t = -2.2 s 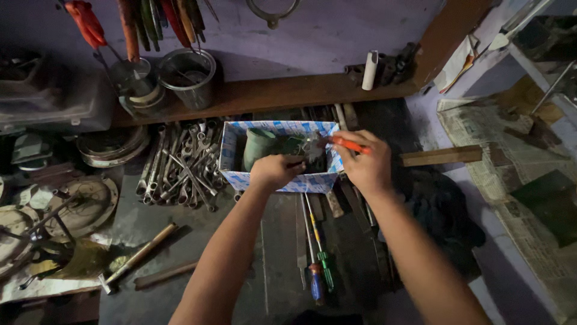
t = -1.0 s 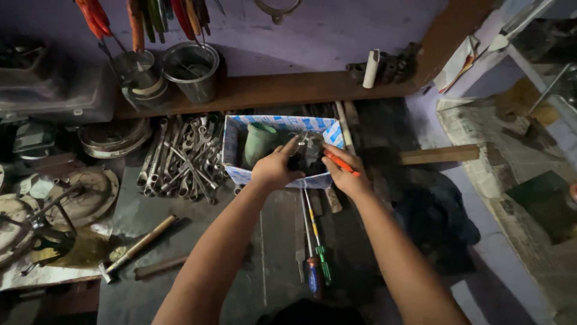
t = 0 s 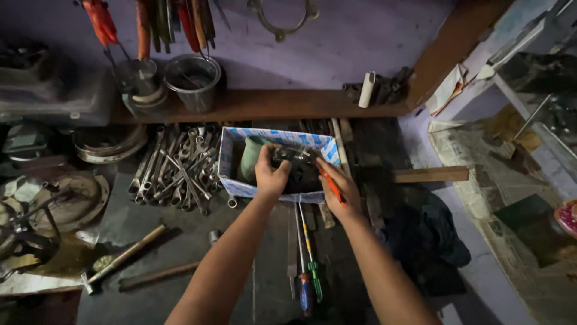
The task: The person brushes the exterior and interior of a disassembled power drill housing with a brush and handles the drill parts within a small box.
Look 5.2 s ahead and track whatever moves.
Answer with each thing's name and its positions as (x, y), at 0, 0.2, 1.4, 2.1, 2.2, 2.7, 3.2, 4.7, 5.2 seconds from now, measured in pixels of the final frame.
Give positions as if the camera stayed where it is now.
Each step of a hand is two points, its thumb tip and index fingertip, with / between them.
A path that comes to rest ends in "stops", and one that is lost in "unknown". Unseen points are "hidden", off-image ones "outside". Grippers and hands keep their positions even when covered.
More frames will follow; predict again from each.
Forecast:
orange-handled paintbrush: (329, 181) (332, 182) (338, 187) (348, 174) (350, 175) (357, 176) (330, 183) (344, 156) (333, 155)
grey-green drill housing: (296, 160) (288, 156) (291, 160) (306, 169) (307, 168) (305, 167) (310, 164) (306, 160) (302, 163)
left hand: (285, 162)/(280, 149) (270, 151)/(261, 136) (261, 157)/(250, 149) (288, 191)/(277, 174) (288, 189)/(275, 166) (284, 185)/(278, 175) (286, 185)/(281, 176) (287, 179)/(276, 160) (289, 183)/(279, 171)
right hand: (322, 178)/(319, 160) (324, 177)/(322, 160) (327, 177)/(330, 162) (338, 169)/(342, 155) (339, 169)/(343, 155) (340, 168)/(346, 157) (312, 184)/(310, 171) (336, 156)/(335, 152) (320, 159)/(321, 154)

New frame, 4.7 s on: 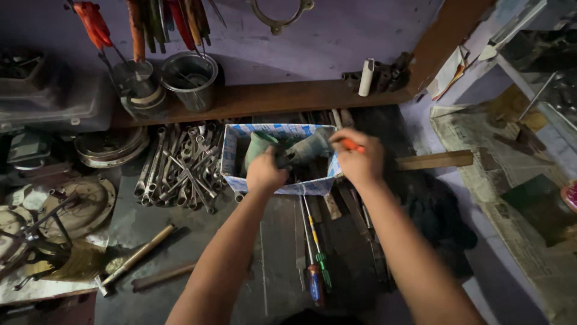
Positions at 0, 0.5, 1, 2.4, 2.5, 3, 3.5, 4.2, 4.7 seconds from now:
orange-handled paintbrush: (343, 143) (332, 143) (322, 156) (334, 177) (315, 186) (336, 159) (332, 169) (332, 162) (333, 157)
grey-green drill housing: (305, 150) (301, 154) (306, 143) (300, 142) (300, 142) (298, 152) (294, 139) (301, 146) (299, 144)
right hand: (335, 143)/(333, 139) (319, 148)/(320, 142) (309, 163)/(307, 160) (322, 174)/(311, 173) (307, 187)/(297, 184) (333, 159)/(325, 155) (321, 165)/(317, 164) (333, 161)/(323, 161) (334, 158)/(326, 157)

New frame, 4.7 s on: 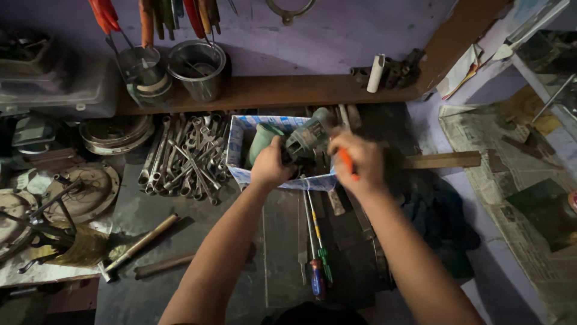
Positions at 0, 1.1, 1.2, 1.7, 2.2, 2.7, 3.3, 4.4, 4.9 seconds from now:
orange-handled paintbrush: (342, 152) (364, 134) (350, 140) (346, 153) (331, 166) (340, 165) (357, 153) (337, 163) (332, 170)
grey-green drill housing: (307, 137) (307, 147) (305, 148) (313, 142) (313, 146) (313, 147) (303, 151) (315, 141) (315, 142)
left hand: (294, 166)/(284, 141) (294, 169)/(287, 153) stops
right hand: (342, 153)/(335, 151) (343, 133)/(349, 131) (333, 142)/(337, 138) (332, 153)/(331, 150) (322, 166)/(317, 164) (332, 165)/(326, 162) (342, 145)/(346, 140) (321, 164)/(323, 161) (314, 174)/(314, 173)

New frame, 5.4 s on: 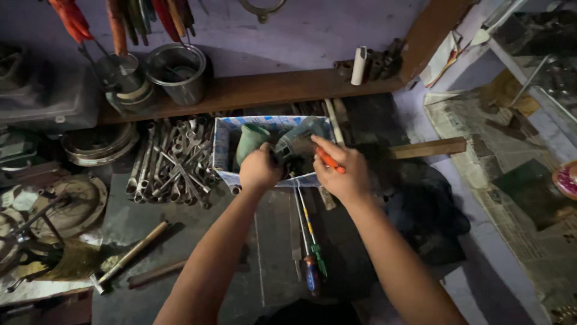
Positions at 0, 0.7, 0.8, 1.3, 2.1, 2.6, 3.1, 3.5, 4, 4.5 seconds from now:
orange-handled paintbrush: (323, 156) (325, 154) (320, 156) (330, 153) (322, 151) (321, 158) (318, 164) (315, 163) (358, 146) (352, 151)
left hand: (283, 163)/(271, 152) (278, 163)/(271, 147) (278, 163)/(271, 148) (278, 162)/(271, 148) (274, 164)/(271, 148) (271, 160)/(271, 147) (270, 157)/(269, 144) (270, 161)/(269, 147) (277, 164)/(270, 148) (275, 164)/(269, 147)
right hand: (317, 156)/(314, 136) (306, 155)/(311, 143) (311, 155)/(314, 145) (321, 145)/(321, 140) (312, 153)/(315, 138) (311, 162)/(313, 148) (307, 167)/(309, 153) (303, 166)/(305, 150) (339, 142)/(343, 129) (341, 144)/(345, 129)

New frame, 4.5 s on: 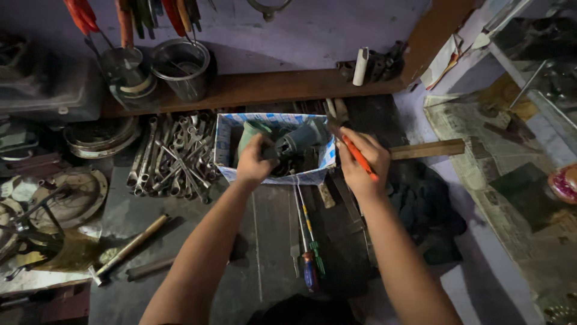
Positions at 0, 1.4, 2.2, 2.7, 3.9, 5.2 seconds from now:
orange-handled paintbrush: (352, 150) (348, 156) (337, 163) (345, 156) (313, 148) (328, 155)
grey-green drill housing: (299, 141) (298, 152) (281, 152) (278, 150) (277, 156) (282, 155)
right hand: (341, 143)/(345, 129) (336, 156)/(336, 147) (319, 158)/(322, 148) (330, 153)/(331, 139) (296, 155)/(296, 141) (314, 158)/(313, 147)

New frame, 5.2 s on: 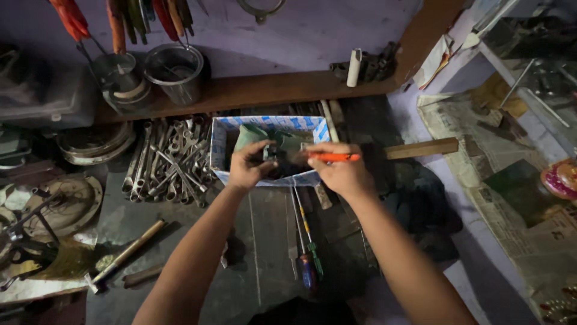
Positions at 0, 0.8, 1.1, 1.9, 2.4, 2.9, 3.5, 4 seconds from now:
orange-handled paintbrush: (323, 157) (324, 155) (318, 157) (333, 144) (327, 154) (323, 153) (337, 149) (316, 159)
left hand: (274, 166)/(272, 145) (273, 165)/(271, 146) (273, 165)/(270, 145) (276, 162)/(269, 144) (275, 161)/(267, 141) (276, 162)/(267, 147) (276, 160)/(266, 151) (262, 142)/(260, 156)
right hand: (309, 160)/(308, 149) (309, 161)/(308, 147) (305, 162)/(304, 149) (316, 145)/(316, 133) (310, 155)/(310, 144) (313, 156)/(315, 143) (322, 152)/(322, 139) (301, 162)/(301, 148)

